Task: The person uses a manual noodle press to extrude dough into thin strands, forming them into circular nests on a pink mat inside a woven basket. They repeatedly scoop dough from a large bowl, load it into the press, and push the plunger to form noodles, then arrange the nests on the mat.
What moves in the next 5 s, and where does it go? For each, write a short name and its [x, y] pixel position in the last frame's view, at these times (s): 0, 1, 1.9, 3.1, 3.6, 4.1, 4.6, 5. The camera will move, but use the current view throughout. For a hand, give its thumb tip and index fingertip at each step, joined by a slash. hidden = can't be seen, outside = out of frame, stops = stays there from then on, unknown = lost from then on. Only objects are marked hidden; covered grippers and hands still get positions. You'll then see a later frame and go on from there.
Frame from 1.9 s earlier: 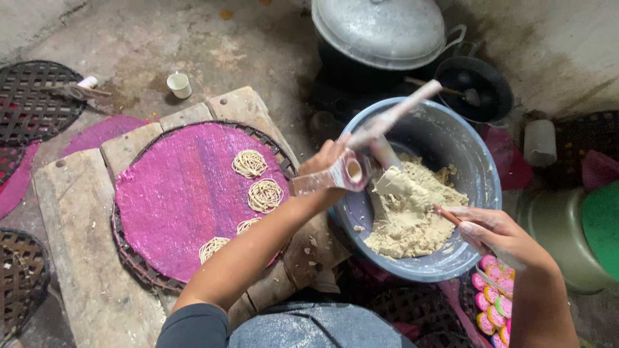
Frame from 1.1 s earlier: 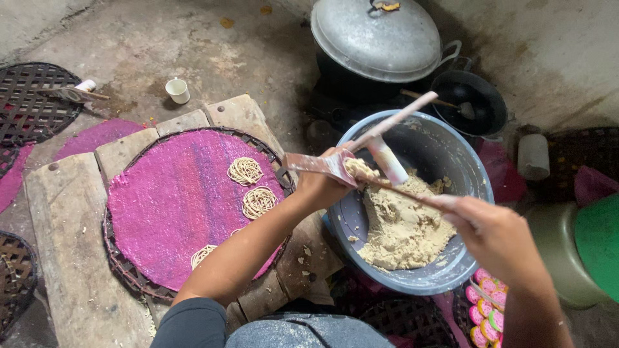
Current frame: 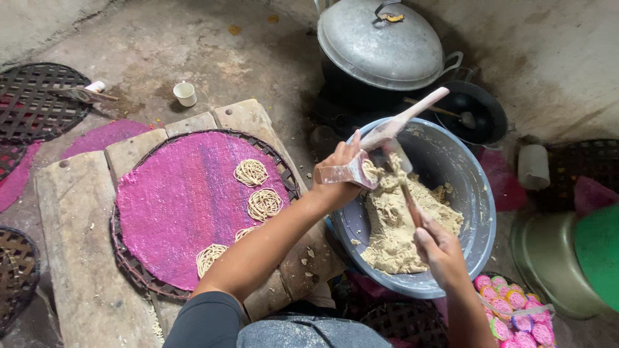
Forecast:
wooden noodle press: [368, 164] [340, 182] [325, 181] [142, 200] [135, 189] [125, 179] [134, 171] [153, 165]
wooden dough stick: [412, 207] [394, 197] [409, 185] stops
left hand: [368, 168]/[355, 129] [352, 199]/[351, 170] [312, 230]/[327, 215] outside/[11, 147] outside/[1, 181] outside/[2, 172] [9, 170]/[18, 155] [103, 189]/[136, 184]
right hand: [418, 232]/[413, 208] [444, 223]/[434, 205] [381, 144]/[356, 109] [207, 171]/[220, 213] [171, 179]/[200, 183] [166, 173]/[190, 190] [171, 164]/[195, 180] [176, 161]/[190, 172]

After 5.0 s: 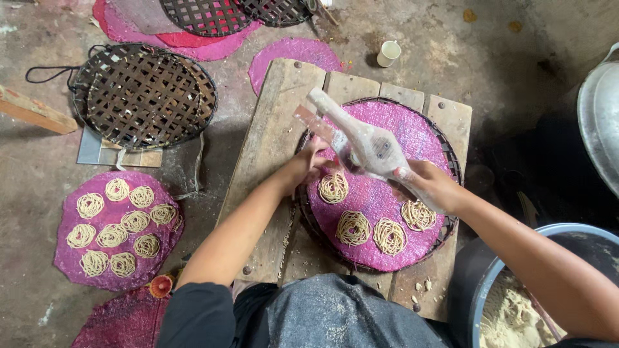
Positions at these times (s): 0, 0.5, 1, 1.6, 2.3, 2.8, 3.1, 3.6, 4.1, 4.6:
wooden noodle press: [372, 151] [368, 151] [363, 117] [368, 98] [382, 98] [400, 173] [405, 183] [408, 176] [421, 172] [432, 159]
left hand: [318, 138]/[333, 145] [281, 80]/[325, 66] [283, 60]/[302, 69] [286, 44]/[306, 52] [324, 121]/[326, 110] [330, 107]/[351, 124] [336, 119]/[353, 136] [342, 115]/[357, 133] [378, 144]/[384, 161] [366, 170]/[376, 161]
right hand: [401, 168]/[390, 174] [406, 154]/[383, 186] [390, 124]/[389, 153] [391, 113]/[394, 131] [405, 114]/[394, 123] [428, 190]/[425, 214] [430, 201]/[425, 217] [433, 192]/[434, 207] [446, 191]/[436, 191] [453, 182]/[437, 180]

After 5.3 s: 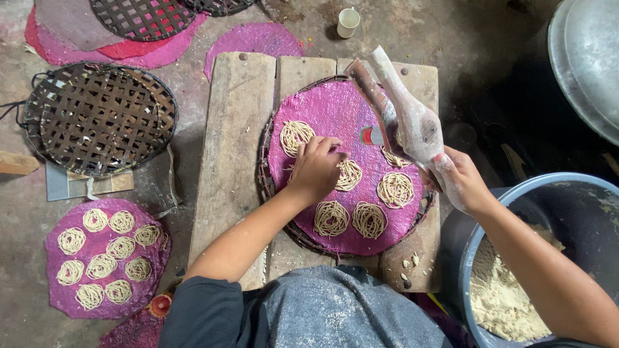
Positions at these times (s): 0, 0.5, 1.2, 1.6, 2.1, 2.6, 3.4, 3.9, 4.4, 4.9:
wooden noodle press: [412, 130] [374, 135] [344, 91] [353, 88] [358, 83] [415, 96] [543, 228] [517, 221] [369, 309] [414, 312]
round pink mat: [346, 166] [346, 166] [346, 166] [346, 166] [346, 166] [346, 166] [347, 169] [340, 169] [337, 185] [337, 185]
dark woven basket tray: [346, 167] [346, 167] [346, 167] [346, 167] [346, 167] [346, 167] [347, 171] [338, 175] [336, 191] [336, 191]
left hand: [329, 163]/[344, 156] [288, 76]/[329, 72] [257, 42]/[283, 61] [266, 42]/[290, 58] [313, 79]/[330, 86] [314, 126]/[333, 111] [281, 212]/[261, 187] [331, 115]/[335, 85] [388, 289]/[373, 283] [410, 267]/[397, 261]
right hand: [440, 155]/[418, 154] [409, 143]/[399, 169] [372, 102]/[377, 103] [379, 96]/[386, 106] [380, 99]/[385, 98] [434, 126]/[413, 125] [542, 272]/[495, 239] [509, 267]/[476, 240] [422, 338]/[430, 285] outside

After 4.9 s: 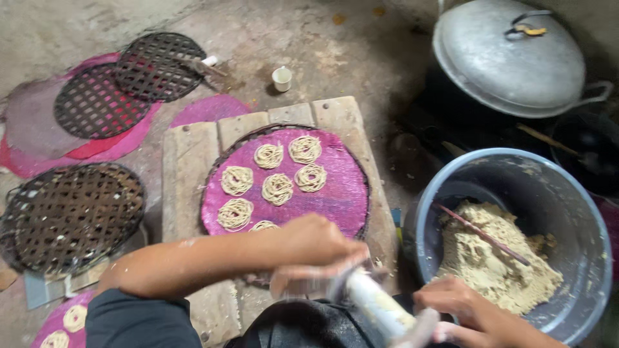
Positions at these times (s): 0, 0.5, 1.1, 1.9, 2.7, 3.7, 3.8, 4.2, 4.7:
wooden noodle press: [358, 295] [476, 250] [475, 242] [474, 248] [483, 244] [481, 233] [481, 232] [493, 210] [510, 213]
wooden dough stick: [484, 235] [484, 235] [472, 268] [455, 319] [540, 280] [522, 260] [508, 257] [510, 255] [515, 265]
left hand: [347, 254]/[338, 254] [437, 265]/[445, 263] [485, 261]/[485, 242] [483, 258]/[484, 229] [483, 262]/[499, 221] [478, 251]/[500, 219] [479, 250]/[500, 220] [491, 226]/[499, 183] [499, 229]/[507, 173]
right hand: [437, 332]/[435, 320] [572, 257]/[577, 247] [488, 260]/[490, 240] [479, 336]/[466, 327] [574, 305]/[567, 287] [550, 286]/[527, 263] [530, 269]/[522, 259] [511, 283]/[515, 256] [513, 292]/[517, 271]

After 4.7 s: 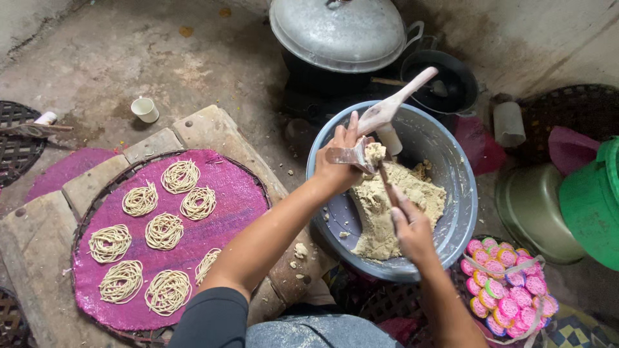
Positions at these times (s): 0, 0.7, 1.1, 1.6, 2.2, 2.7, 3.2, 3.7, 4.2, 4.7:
wooden noodle press: [368, 147] [345, 149] [313, 145] [266, 160] [277, 166] [225, 158] [139, 173] [116, 180] [123, 258] [120, 230]
wooden dough stick: [389, 188] [396, 170] [354, 214] stops
left hand: [366, 164]/[350, 114] [347, 169]/[341, 130] [326, 163]/[313, 139] [284, 168]/[262, 140] [292, 170]/[275, 141] [228, 158]/[210, 134] [152, 180]/[125, 162] [141, 214]/[150, 206] [155, 285]/[143, 259] [137, 254]/[129, 235]
right hand: [397, 211]/[395, 192] [435, 190]/[433, 184] [311, 260]/[305, 253] [285, 266]/[280, 259] [297, 180]/[269, 167] [261, 174]/[223, 158] [163, 189]/[107, 184] [71, 148]/[25, 105] [120, 246]/[68, 260] [125, 229]/[103, 200]

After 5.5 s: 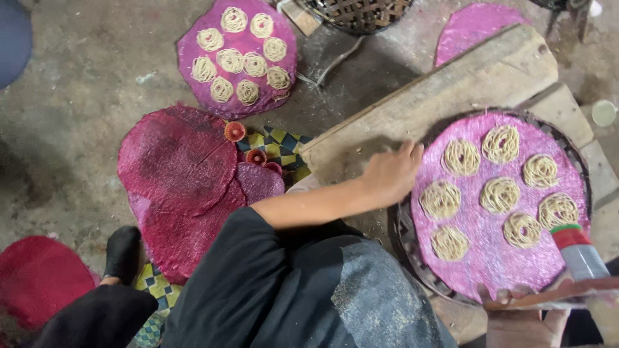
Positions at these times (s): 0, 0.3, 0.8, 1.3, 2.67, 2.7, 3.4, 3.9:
wooden noodle press: [585, 285] [585, 314] [525, 293] [503, 272] [530, 264] [535, 266] [576, 291] [509, 253]
round pink mat: [498, 205] [479, 204] [480, 209] [480, 209] [480, 209] [480, 209] [502, 211] [511, 218]
dark woven basket tray: [491, 207] [473, 205] [473, 210] [473, 210] [473, 210] [473, 210] [502, 206] [511, 212]
left hand: [405, 169]/[414, 145] [452, 109]/[459, 104] [554, 167]/[587, 202] [498, 152]/[514, 177] [422, 230]/[450, 205] [413, 232]/[443, 209] [433, 146]/[437, 148] [491, 118]/[505, 160]
right hand: [569, 319]/[559, 289] outside/[530, 307] [574, 343]/[484, 318] [531, 319]/[485, 306] [554, 319]/[508, 295] [559, 324]/[510, 296] outside/[525, 301] [529, 282]/[489, 291]

